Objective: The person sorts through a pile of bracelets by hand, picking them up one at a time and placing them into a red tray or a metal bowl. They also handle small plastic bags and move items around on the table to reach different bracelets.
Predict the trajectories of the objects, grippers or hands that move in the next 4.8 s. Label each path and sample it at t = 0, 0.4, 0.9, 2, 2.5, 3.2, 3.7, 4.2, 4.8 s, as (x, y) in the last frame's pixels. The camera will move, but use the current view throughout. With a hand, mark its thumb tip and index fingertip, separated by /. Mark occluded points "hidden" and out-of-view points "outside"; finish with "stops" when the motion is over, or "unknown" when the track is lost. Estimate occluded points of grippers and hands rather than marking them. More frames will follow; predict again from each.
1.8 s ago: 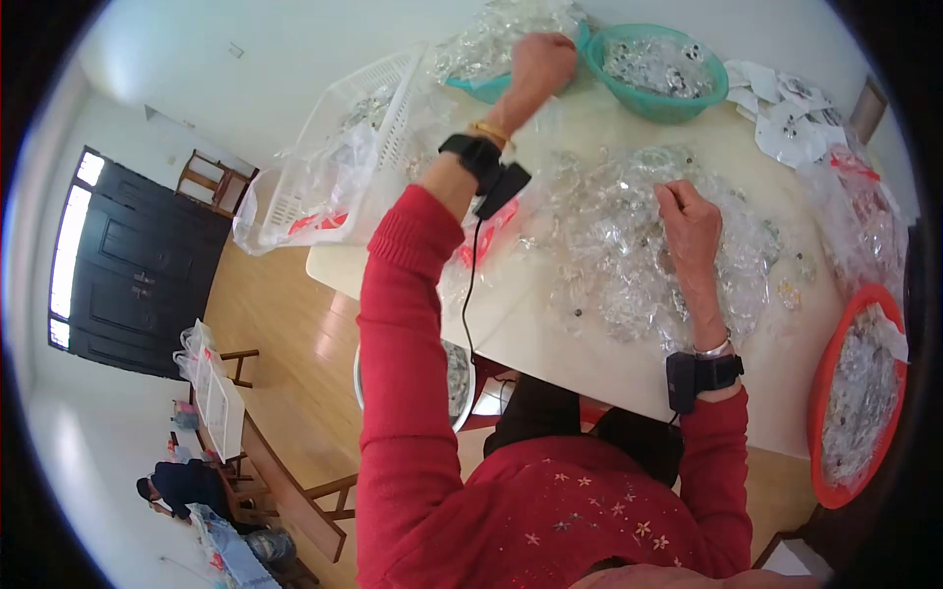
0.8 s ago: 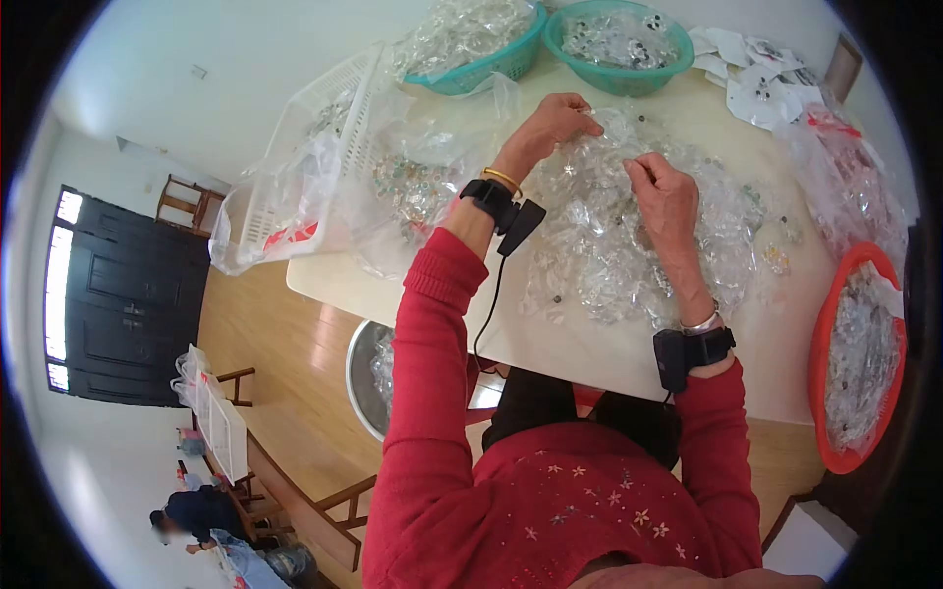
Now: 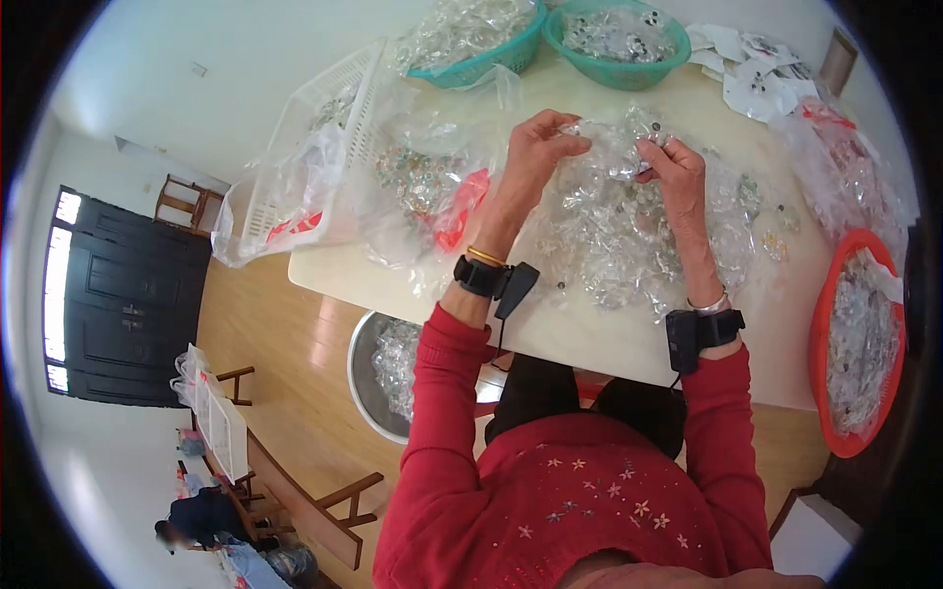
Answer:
clear bead bracelet in small plastic bag: (592, 143) (544, 134) (590, 162) (594, 171) (615, 152) (605, 162) (607, 169) (604, 166) (610, 172)
left hand: (582, 141)/(578, 128) (534, 142)/(530, 129) (578, 168)/(578, 145) (569, 157)/(570, 153) (571, 150)/(579, 146) (578, 163)/(584, 158) (584, 165)/(588, 163) (581, 158)/(586, 162) (593, 168)/(597, 173)
right hand: (641, 141)/(636, 140) (641, 142)/(653, 117) (627, 149)/(627, 139) (622, 160)/(617, 149) (650, 140)/(644, 127) (630, 147)/(624, 142) (632, 149)/(628, 145) (628, 146)/(626, 157) (629, 143)/(626, 163)

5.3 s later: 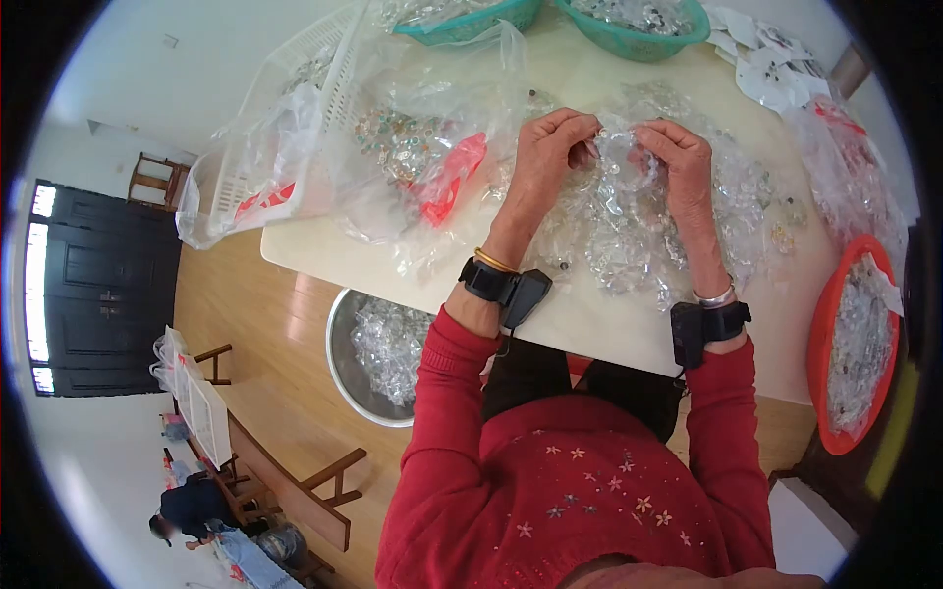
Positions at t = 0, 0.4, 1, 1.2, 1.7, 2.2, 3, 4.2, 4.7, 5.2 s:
clear bead bracelet in small plastic bag: (622, 153) (628, 142) (629, 134) (598, 110) hidden hidden hidden hidden hidden hidden
clear bead bracelet in small plastic bag: hidden hidden hidden hidden hidden hidden hidden (620, 269) (621, 272) (636, 288)
left hand: (590, 123)/(600, 133) (604, 137)/(606, 143) (606, 143)/(606, 143) (591, 114)/(589, 123) (586, 41)/(580, 21) (542, 243)/(533, 188) (536, 237)/(521, 195) (515, 222)/(511, 200) (545, 244)/(552, 227) (608, 307)/(612, 299)
right hand: (643, 130)/(634, 132) (655, 121)/(647, 119) (665, 115)/(654, 113) (670, 109)/(654, 107) (667, 111)/(651, 107) (598, 182)/(602, 143) (603, 192)/(608, 155) (745, 226)/(758, 204) (662, 307)/(648, 284) (670, 295)/(663, 271)

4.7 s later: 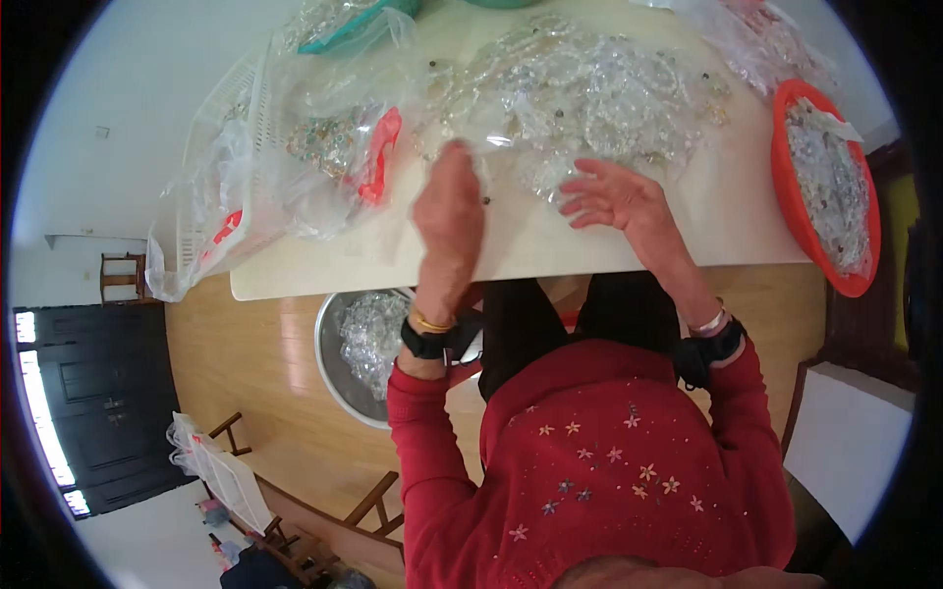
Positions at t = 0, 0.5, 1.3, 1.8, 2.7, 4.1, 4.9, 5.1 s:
clear bead bracelet in small plastic bag: (554, 180) (576, 192) (585, 208) (585, 198) (589, 198) (595, 212) stops
left hand: (469, 172)/(468, 152) (548, 209)/(552, 203) (567, 200)/(572, 201) (566, 199)/(571, 191) (553, 198)/(562, 189) (566, 210)/(568, 190) stops
right hand: (600, 189)/(580, 176) (606, 180)/(592, 163) (613, 188)/(604, 193) (613, 183)/(604, 184) (618, 188)/(614, 177) (604, 185)/(602, 194) stops

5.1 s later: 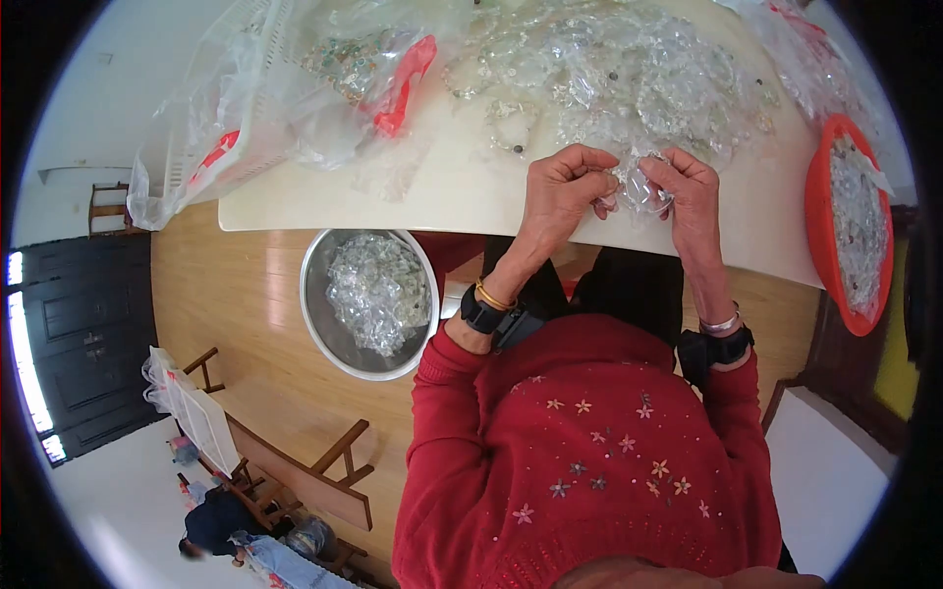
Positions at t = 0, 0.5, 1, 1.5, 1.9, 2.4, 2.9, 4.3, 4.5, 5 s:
clear bead bracelet in small plastic bag: (637, 186) (637, 184) (632, 188) (636, 178) outside hidden hidden hidden hidden hidden
left hand: (611, 177)/(614, 161) (612, 172)/(617, 159) (608, 173)/(613, 169) (597, 163)/(603, 159) outside (523, 149)/(522, 123) (525, 29)/(527, 6) outside outside outside
right hand: (648, 161)/(648, 172) (653, 156)/(648, 159) (649, 168)/(645, 159) (671, 162)/(665, 154) (699, 173)/(691, 164) (687, 212)/(688, 226) (545, 405)/(620, 388) (615, 64)/(623, 39) stops

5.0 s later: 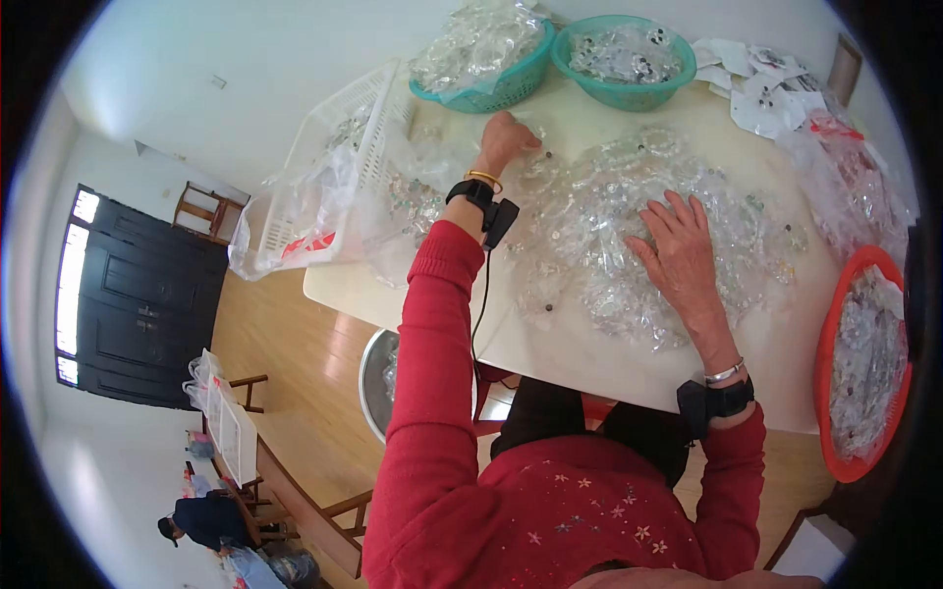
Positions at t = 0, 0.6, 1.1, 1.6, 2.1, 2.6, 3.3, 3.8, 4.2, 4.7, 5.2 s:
clear bead bracelet in small plastic bag: hidden (479, 90) (485, 90) (603, 146) (518, 44) hidden hidden hidden hidden hidden hidden
bagged clear bracelet with dark bead: hidden hidden hidden hidden hidden (557, 173) (577, 171) (653, 204) (647, 224) (324, 97) hidden
left hand: (536, 143)/(522, 134) (517, 132)/(513, 131) (472, 88)/(472, 86) (583, 134)/(585, 143) (529, 80)/(521, 66) (541, 191)/(527, 158) (562, 168)/(567, 168) (638, 198)/(642, 192) (640, 213)/(641, 212) (344, 113)/(348, 107) (568, 299)/(565, 253)
right hand: (637, 239)/(649, 213) (637, 241)/(648, 214) (637, 238)/(649, 213) (638, 241)/(650, 215) (639, 240)/(650, 216) (637, 238)/(648, 216) (637, 236)/(648, 214) (676, 222)/(680, 233) (671, 220)/(672, 237) (664, 212)/(658, 221) (659, 223)/(657, 227)

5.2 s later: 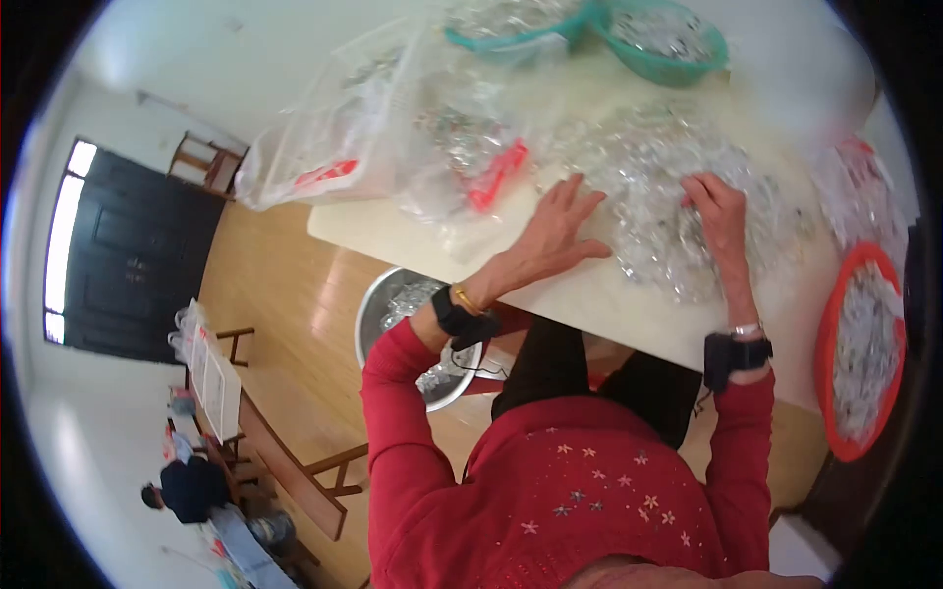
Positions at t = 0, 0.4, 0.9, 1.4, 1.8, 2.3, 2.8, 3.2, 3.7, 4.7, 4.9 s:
bagged clear bracelet with dark bead: hidden hidden (660, 152) (668, 152) (685, 177) (440, 22) hidden hidden hidden hidden hidden
left hand: (599, 241)/(601, 195) (589, 216)/(592, 180) (657, 154)/(655, 141) (653, 147)/(666, 135) (668, 172)/(672, 161) (450, 38)/(461, 34) (587, 218)/(586, 184) (597, 206)/(597, 176) (641, 216)/(638, 179) (623, 159)/(620, 143) (626, 157)/(620, 137)
right hand: (690, 179)/(688, 184) (686, 183)/(685, 188) (686, 183)/(687, 188) (705, 169)/(705, 154) (707, 175)/(702, 173) (700, 172)/(692, 171) (697, 177)/(693, 175) (695, 178)/(690, 175) (701, 179)/(700, 175) (738, 167)/(737, 161) (735, 168)/(734, 160)

